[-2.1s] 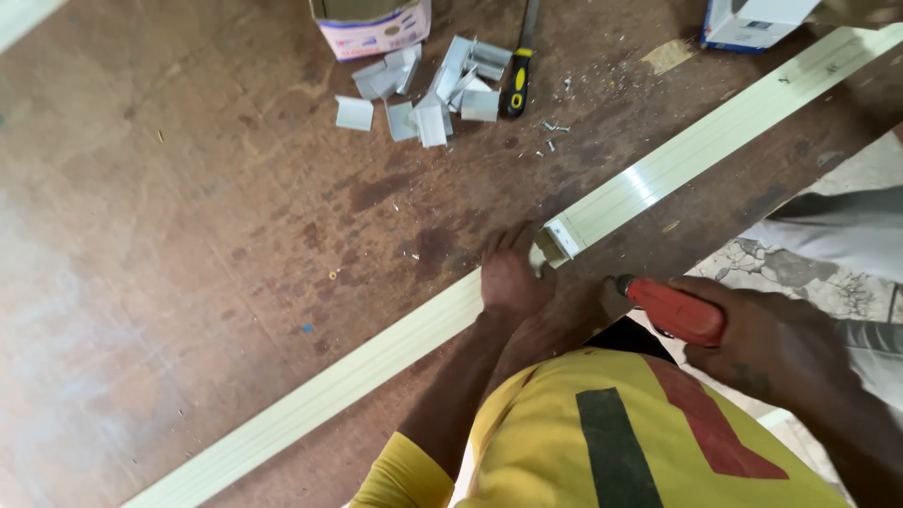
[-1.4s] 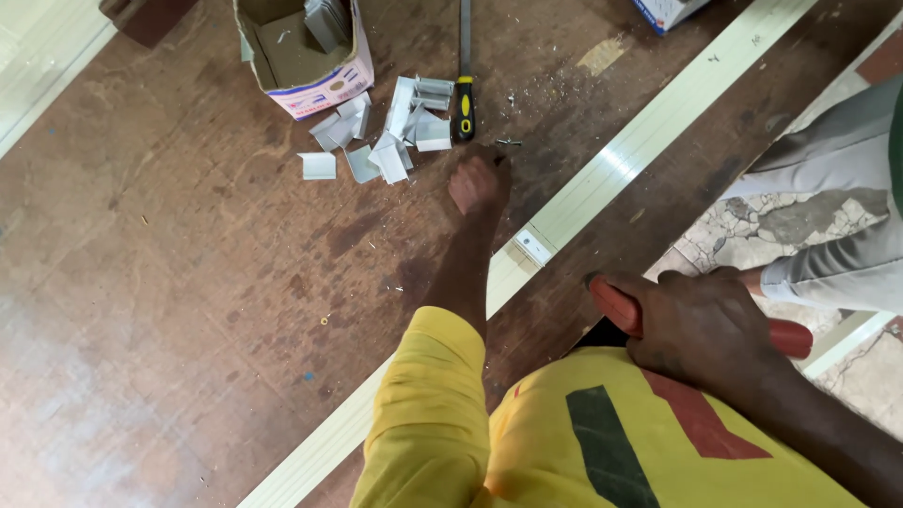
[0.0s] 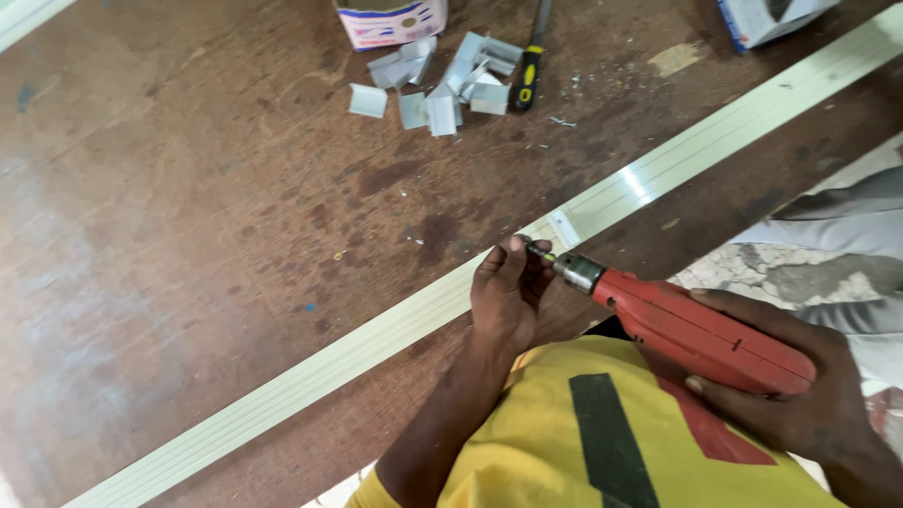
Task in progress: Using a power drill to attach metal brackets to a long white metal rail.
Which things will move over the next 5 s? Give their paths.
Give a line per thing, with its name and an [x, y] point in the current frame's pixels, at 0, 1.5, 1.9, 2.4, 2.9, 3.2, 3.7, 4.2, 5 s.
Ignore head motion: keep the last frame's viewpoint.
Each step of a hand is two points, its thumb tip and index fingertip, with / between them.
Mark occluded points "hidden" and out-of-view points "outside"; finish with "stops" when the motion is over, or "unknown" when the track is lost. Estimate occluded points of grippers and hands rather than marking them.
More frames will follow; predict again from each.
red power drill: [691, 333] [666, 300] [659, 299] [637, 284] [665, 275] [662, 286] [658, 282] [671, 294] [694, 322]
small metal screw: [528, 244] [578, 226] [571, 221] [565, 222] hidden hidden hidden hidden hidden
left hand: [517, 242]/[526, 246] [573, 253]/[559, 213] [573, 247]/[559, 212] [570, 250]/[556, 212] [560, 260]/[544, 218] [542, 170]/[544, 152] [547, 119]/[549, 117] [501, 194]/[507, 194] [516, 232]/[522, 238]
right hand: [700, 385]/[710, 300] [671, 335]/[651, 250] [669, 334]/[640, 250] [643, 312]/[620, 236] [681, 317]/[660, 241] [659, 321]/[654, 257] [657, 311]/[643, 251] [668, 334]/[669, 266] [704, 377]/[713, 299]

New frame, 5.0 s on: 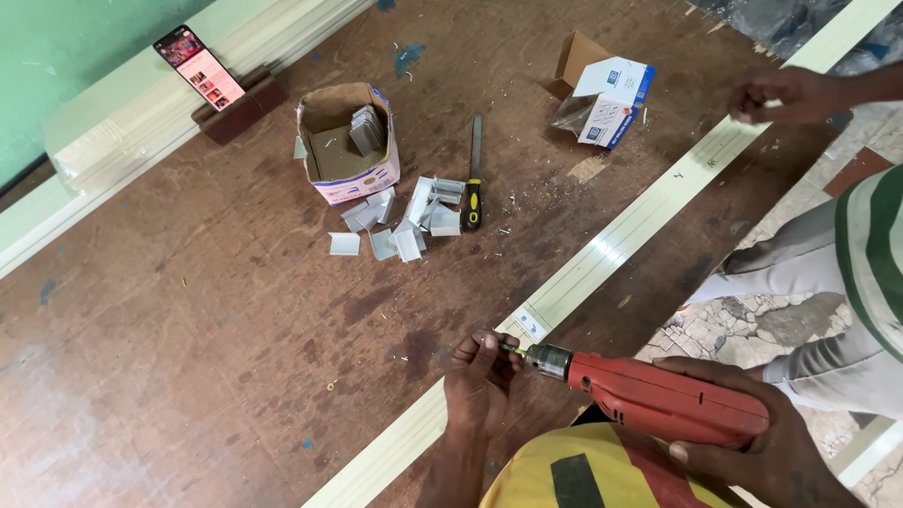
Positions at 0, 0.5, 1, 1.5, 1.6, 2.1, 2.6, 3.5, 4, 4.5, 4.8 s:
red power drill: [657, 398] [678, 379] [640, 386] [641, 380] [640, 380] [636, 378] [636, 382] [636, 377] [628, 359] stops
small metal screw: [505, 346] [557, 316] [554, 328] [557, 325] [556, 326] [554, 323] [559, 318] [546, 315] [541, 318] hidden hidden
left hand: [488, 337]/[494, 342] [548, 351]/[502, 311] [557, 352]/[511, 319] [558, 349]/[510, 320] [559, 348]/[511, 319] [562, 346]/[513, 317] [556, 346]/[532, 311] [553, 326]/[527, 301] [558, 343]/[535, 307] [559, 351]/[537, 319] [559, 352]/[537, 319]
right hand: [677, 451]/[670, 373] [689, 429]/[694, 350] [640, 431]/[644, 356] [635, 423]/[638, 348] [637, 423]/[637, 349] [641, 417]/[631, 349] [652, 414]/[614, 335] [654, 417]/[624, 344] [636, 389]/[598, 337] [646, 394]/[600, 333] [654, 393]/[599, 328]

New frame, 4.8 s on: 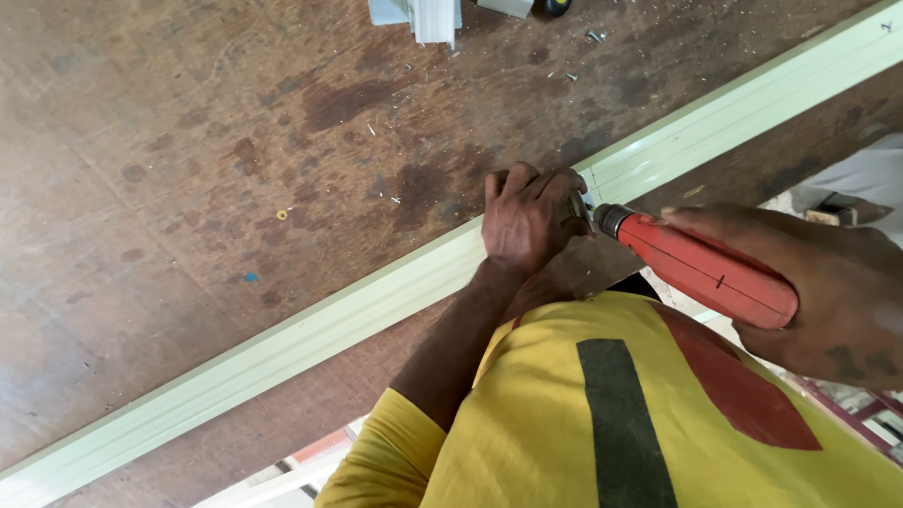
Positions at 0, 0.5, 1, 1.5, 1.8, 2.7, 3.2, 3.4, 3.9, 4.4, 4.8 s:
red power drill: [703, 268] [696, 260] [698, 278] [714, 285] [711, 276] [694, 257] [690, 239] [700, 235] [740, 267] [723, 265] [715, 264]
long white metal rail: [466, 254] [466, 254] [466, 254] [466, 254] [466, 254] [466, 254] [466, 254] [466, 254] [466, 254] [526, 210] [630, 147]
metal angle bracket: [583, 203] [583, 203] [583, 203] [583, 203] [583, 203] [583, 203] [583, 203] [583, 203] [583, 203] [583, 203] [511, 210]
left hand: [589, 232]/[576, 186] [588, 228]/[576, 185] [596, 216]/[589, 177] [599, 213]/[592, 178] [594, 222]/[583, 184] [586, 209]/[578, 175] [582, 216]/[575, 173] [585, 236]/[572, 158] [571, 229]/[540, 168] [560, 227]/[538, 167] [501, 260]/[468, 192]
right hand: [724, 309]/[685, 213] [727, 324]/[679, 204] [686, 320]/[682, 211] [706, 334]/[700, 216] [691, 319]/[691, 223] [682, 298]/[677, 213] [687, 289]/[666, 187] [724, 301]/[703, 201] [750, 321]/[748, 227] [715, 314]/[711, 227] [714, 307]/[700, 219]

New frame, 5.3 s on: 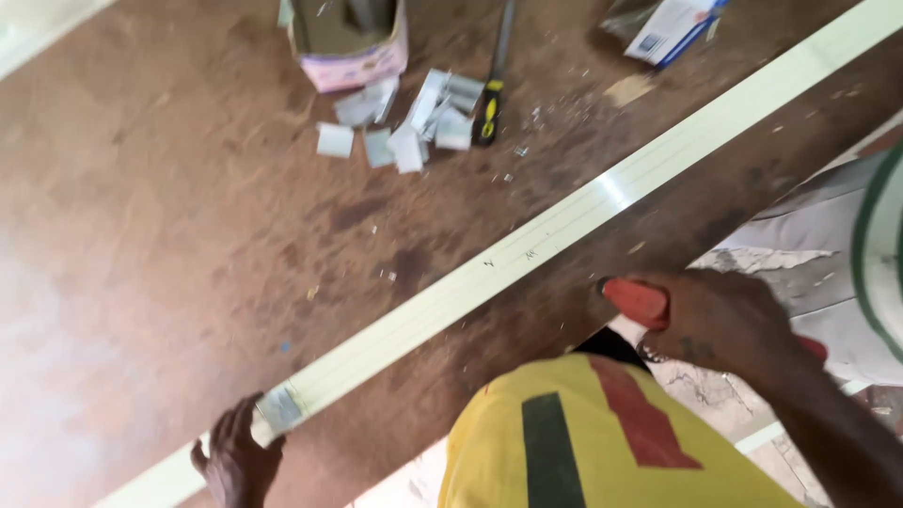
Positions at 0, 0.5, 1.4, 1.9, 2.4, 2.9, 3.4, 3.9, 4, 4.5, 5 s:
red power drill: [639, 302] [639, 311] [637, 311] [636, 307] [625, 316] [633, 298] [627, 300] [602, 320] [603, 309] [622, 295] [621, 296]
long white metal rail: [501, 262] [472, 293] [485, 281] [523, 230] [479, 269] stops
metal angle bracket: [279, 409] [266, 430] [270, 434] [164, 484] outside stops
metal angle bracket: [406, 151] [406, 151] [406, 151] [406, 151] [406, 151] [406, 151] [468, 217] [385, 284] [371, 296] [426, 274] [446, 289]
left hand: [286, 440]/[260, 395] [412, 420]/[389, 393] [480, 318]/[456, 268] [338, 375]/[318, 333] [353, 358]/[329, 324] [475, 194]/[433, 152] [493, 273]/[478, 215] unknown
right hand: [650, 349]/[634, 280] [636, 363]/[637, 288] [642, 358]/[633, 287] [645, 346]/[630, 281] [639, 365]/[627, 295] [628, 337]/[625, 280] [639, 334]/[619, 278] [622, 351]/[599, 298] [626, 350]/[598, 294] [631, 346]/[629, 273] [624, 348]/[627, 274]

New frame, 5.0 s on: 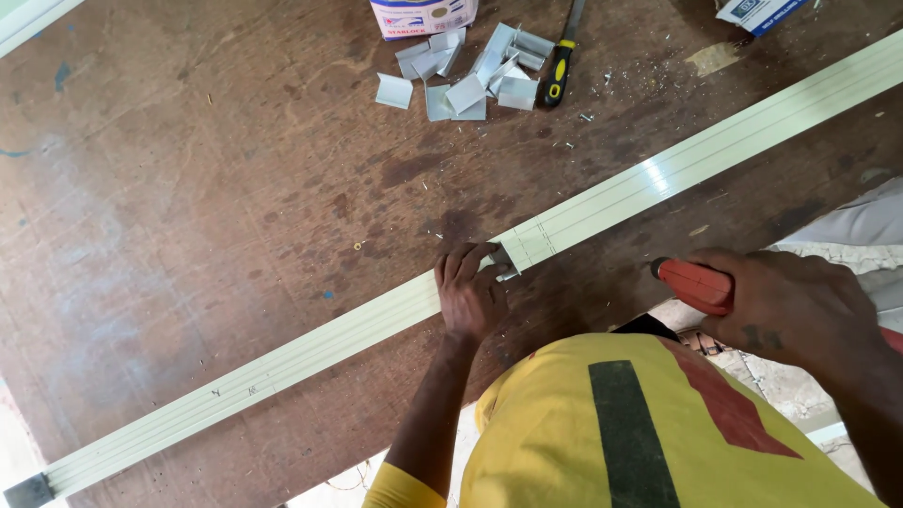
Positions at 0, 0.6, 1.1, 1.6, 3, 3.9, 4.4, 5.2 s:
red power drill: [696, 284] [692, 284] [709, 280] [717, 277] [711, 281] [704, 293] [699, 310] [706, 314]
metal angle bracket: [504, 261] [537, 243] [542, 241] [536, 242] stops
small metal screw: hidden hidden hidden [580, 110] [590, 114] [559, 174] [534, 220] [557, 211]
left hand: [490, 275]/[504, 268] [549, 265]/[522, 226] [548, 262]/[527, 225] [539, 261]/[520, 227] [580, 122]/[581, 120] [513, 200]/[515, 210] [505, 205]/[523, 217] [533, 209]/[558, 213]
right hand: [695, 338]/[703, 261] [699, 339]/[695, 265] [732, 321]/[701, 257] [741, 314]/[717, 253] [728, 318]/[702, 255] [705, 336]/[713, 269] [724, 374]/[710, 289] [716, 369]/[721, 291]

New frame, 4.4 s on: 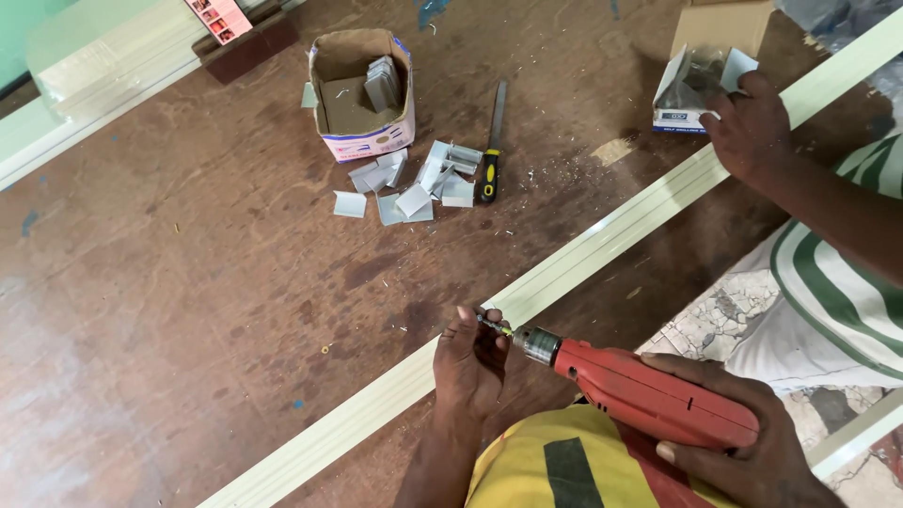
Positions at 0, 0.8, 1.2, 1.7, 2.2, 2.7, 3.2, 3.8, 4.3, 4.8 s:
red power drill: [649, 391] [658, 393] [676, 387] [690, 379] [650, 382] [689, 369] [705, 408] [733, 404] [707, 416] [681, 425]
small metal screw: [485, 320] [504, 312] [516, 299] [540, 286] [516, 306] [549, 283] [566, 298] [589, 293] [541, 313] [505, 322]
bunch of small screws: hidden hidden hidden hidden hidden [596, 166] [596, 166] [523, 225] [505, 247] [505, 247]
left hand: [459, 306]/[477, 315] [484, 309]/[508, 310] [485, 303]/[504, 298] [473, 275]/[483, 277] [488, 261]/[489, 250] [400, 159]/[386, 140] [571, 171]/[593, 145] [514, 245]/[517, 236] [472, 244]/[474, 232] [460, 309]/[460, 301]
right hand: [683, 455]/[656, 368] [677, 449]/[668, 368] [686, 442]/[686, 362] [698, 434]/[703, 357] [612, 168]/[609, 160] [710, 182]/[710, 163] [756, 150]/[716, 152] [689, 152]/[689, 138] [720, 467]/[715, 388] [686, 481]/[692, 397]

